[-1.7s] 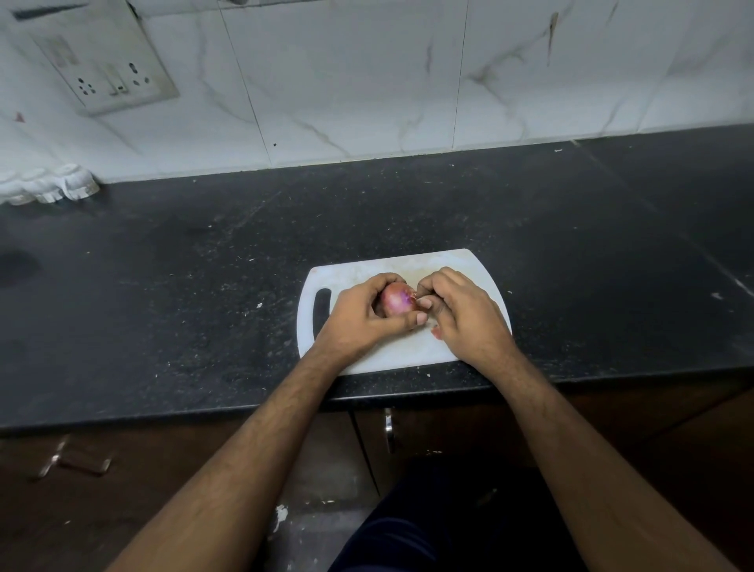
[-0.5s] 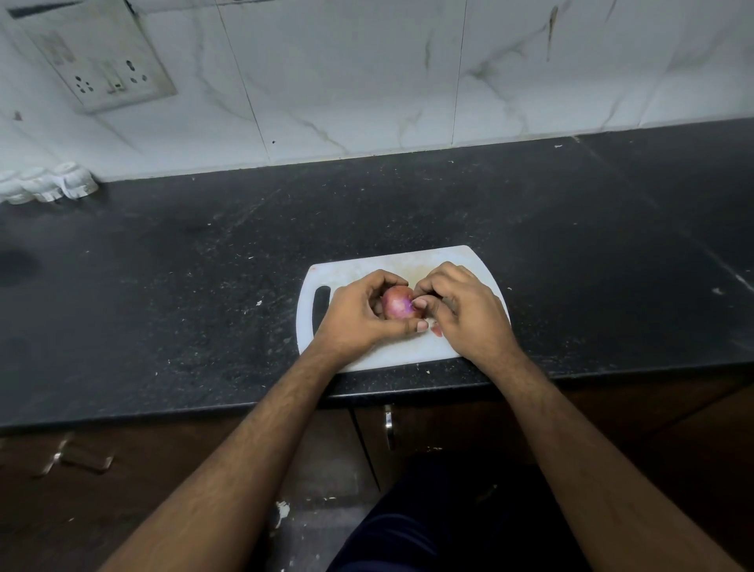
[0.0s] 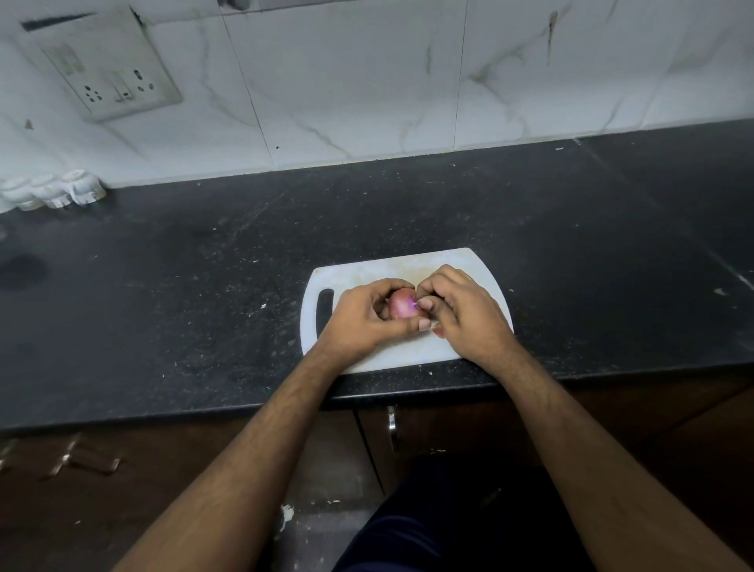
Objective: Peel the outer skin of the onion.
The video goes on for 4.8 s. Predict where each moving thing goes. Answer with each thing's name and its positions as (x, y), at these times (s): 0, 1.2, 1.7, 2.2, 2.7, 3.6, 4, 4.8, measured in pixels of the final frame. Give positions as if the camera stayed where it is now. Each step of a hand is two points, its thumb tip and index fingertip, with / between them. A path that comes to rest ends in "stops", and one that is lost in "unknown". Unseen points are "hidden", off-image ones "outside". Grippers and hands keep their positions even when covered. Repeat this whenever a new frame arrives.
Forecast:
left hand: (429, 323)/(418, 296) (417, 319)/(412, 288) (415, 319)/(407, 284) (418, 323)/(408, 285) (421, 327)/(408, 287) (417, 332)/(413, 288) (418, 329)/(412, 286) (422, 326)/(410, 288)
right hand: (423, 298)/(418, 301) (424, 293)/(421, 302) (436, 283)/(421, 276) (445, 286)/(426, 279) (420, 301)/(420, 298) (424, 294)/(422, 302) (439, 287)/(427, 287) (420, 297)/(424, 302)

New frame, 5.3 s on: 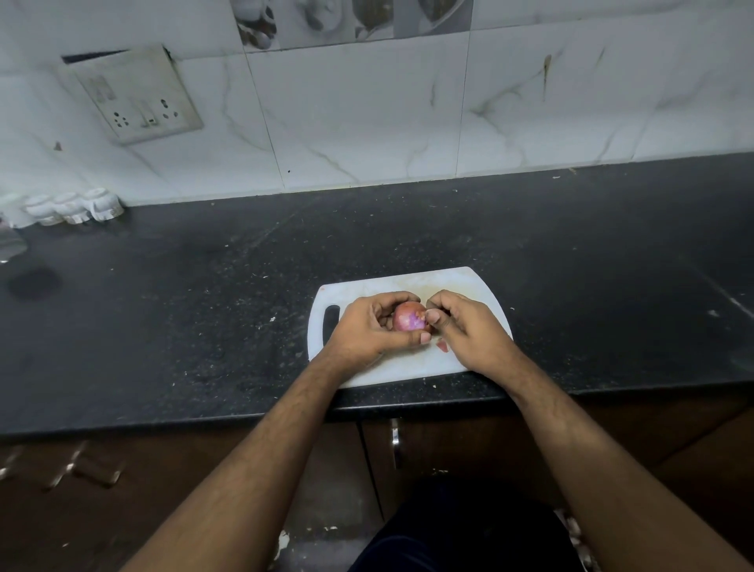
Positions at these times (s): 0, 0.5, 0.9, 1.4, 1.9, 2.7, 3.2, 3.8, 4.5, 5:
left hand: (426, 340)/(416, 305) (420, 334)/(412, 303) (424, 338)/(411, 303) (427, 344)/(402, 303) (426, 341)/(402, 305) (425, 343)/(397, 303) (430, 339)/(417, 295) (429, 338)/(407, 302) stops
right hand: (426, 310)/(427, 320) (437, 308)/(433, 309) (427, 311)/(425, 304) (429, 309)/(425, 305) (435, 309)/(432, 317) (436, 301)/(428, 303) (425, 314)/(430, 316) (432, 309)/(429, 304) stops

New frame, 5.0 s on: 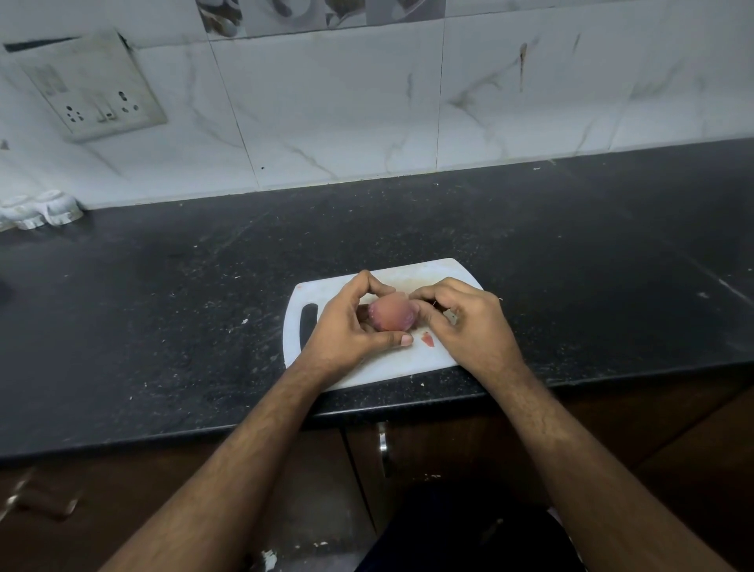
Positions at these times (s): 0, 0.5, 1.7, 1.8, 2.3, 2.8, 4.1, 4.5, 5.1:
red onion: (392, 314) (393, 312) (386, 309) (385, 310) (386, 310) (387, 309) (376, 293) (385, 304) (386, 303)
left hand: (412, 340)/(389, 299) (411, 338)/(392, 298) (410, 328)/(378, 293) (410, 327)/(377, 295) (409, 326)/(375, 298) (411, 326)/(376, 296) (393, 304)/(380, 266) (409, 325)/(393, 285) (402, 326)/(390, 290)
right hand: (416, 304)/(413, 297) (421, 297)/(419, 297) (409, 309)/(410, 299) (409, 309)/(409, 297) (413, 307)/(409, 306) (420, 303)/(414, 304) (433, 296)/(420, 300) (407, 305)/(407, 309) (413, 305)/(410, 309)

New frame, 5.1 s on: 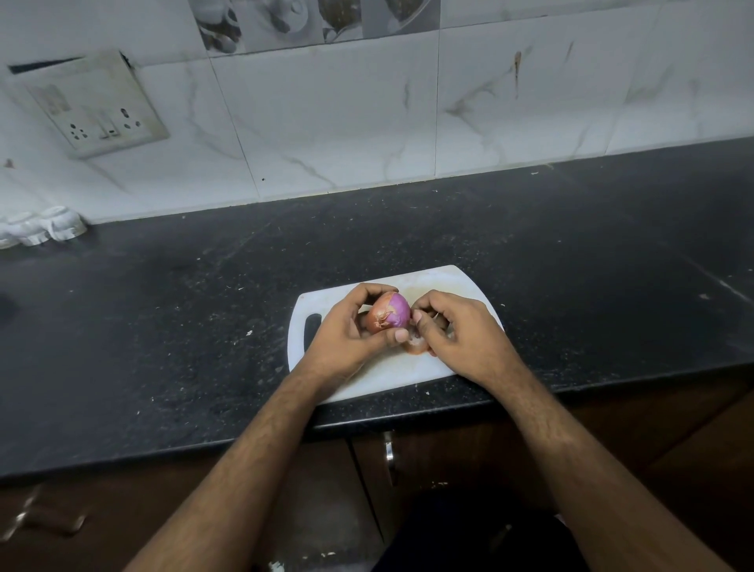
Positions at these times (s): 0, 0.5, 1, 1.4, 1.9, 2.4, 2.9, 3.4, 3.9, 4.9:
red onion: (389, 313) (391, 319) (392, 320) (391, 317) (401, 325) (395, 311) (397, 313) (397, 320) (396, 323) (402, 329)
left hand: (406, 335)/(393, 299) (409, 353)/(392, 310) (411, 357)/(389, 311) (414, 344)/(391, 310) (423, 352)/(407, 302) (410, 327)/(390, 272) (417, 338)/(398, 291) (405, 343)/(400, 293) (417, 342)/(395, 306) (413, 343)/(412, 304)
right hand: (416, 313)/(413, 318) (409, 314)/(413, 320) (413, 310)/(414, 321) (417, 305)/(413, 317) (417, 303)/(416, 306) (406, 315)/(404, 294) (411, 318)/(408, 295) (412, 315)/(423, 329) (414, 318)/(411, 317) (419, 327)/(425, 329)

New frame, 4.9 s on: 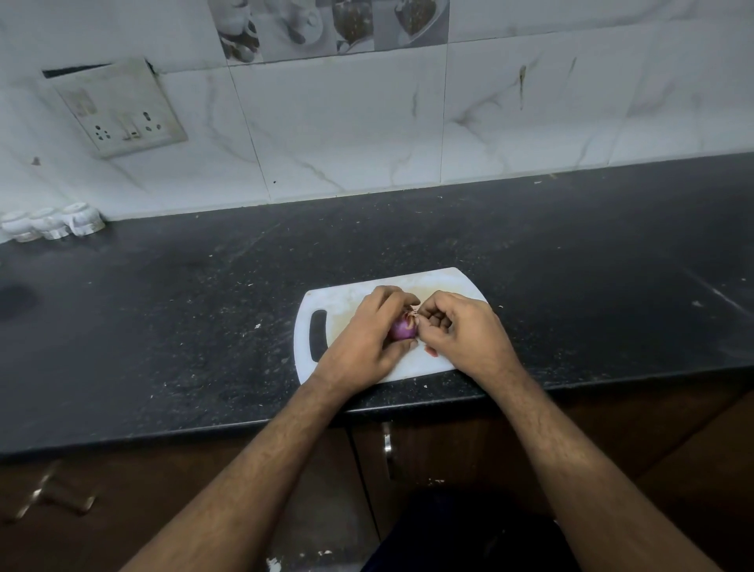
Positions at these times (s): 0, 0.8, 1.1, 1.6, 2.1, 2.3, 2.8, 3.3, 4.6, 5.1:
red onion: (403, 326) (393, 319) (379, 306) (378, 305) (393, 311) (394, 315) (395, 320) (396, 322) (396, 323) (386, 312)
left hand: (413, 339)/(413, 302) (413, 330)/(395, 300) (399, 303)/(381, 287) (401, 319)/(383, 281) (410, 331)/(400, 290) (409, 333)/(405, 290) (408, 335)/(398, 301) (406, 339)/(398, 294) (406, 337)/(411, 302) (400, 324)/(395, 293)
right hand: (419, 324)/(424, 325) (425, 312)/(429, 315) (430, 306)/(438, 311) (429, 300)/(420, 302) (417, 309)/(414, 303) (418, 312)/(415, 307) (413, 318)/(412, 308) (412, 323)/(417, 324) (424, 323)/(435, 327) (419, 308)/(426, 328)

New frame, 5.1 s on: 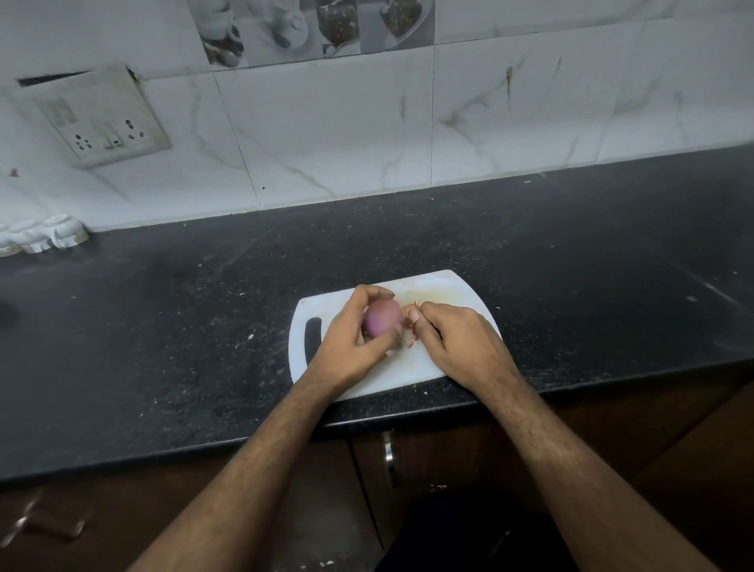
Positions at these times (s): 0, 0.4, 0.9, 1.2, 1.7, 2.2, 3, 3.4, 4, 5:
red onion: (383, 318) (386, 322) (388, 325) (389, 324) (381, 319) (379, 320) (382, 320) (385, 321) (386, 328) (393, 334)
left hand: (398, 330)/(392, 299) (414, 334)/(393, 300) (414, 337)/(394, 303) (415, 337)/(394, 303) (394, 321)/(396, 293) (375, 319)/(387, 300) (391, 333)/(400, 296) (402, 339)/(390, 299) (398, 346)/(405, 298) (402, 355)/(413, 309)
right hand: (416, 313)/(425, 333) (411, 318)/(409, 321) (410, 326)/(414, 332) (414, 321)/(422, 336) (420, 323)/(433, 338) (421, 317)/(439, 337) (415, 313)/(421, 320) (409, 321)/(411, 320) (413, 328)/(406, 313) (412, 329)/(416, 322)

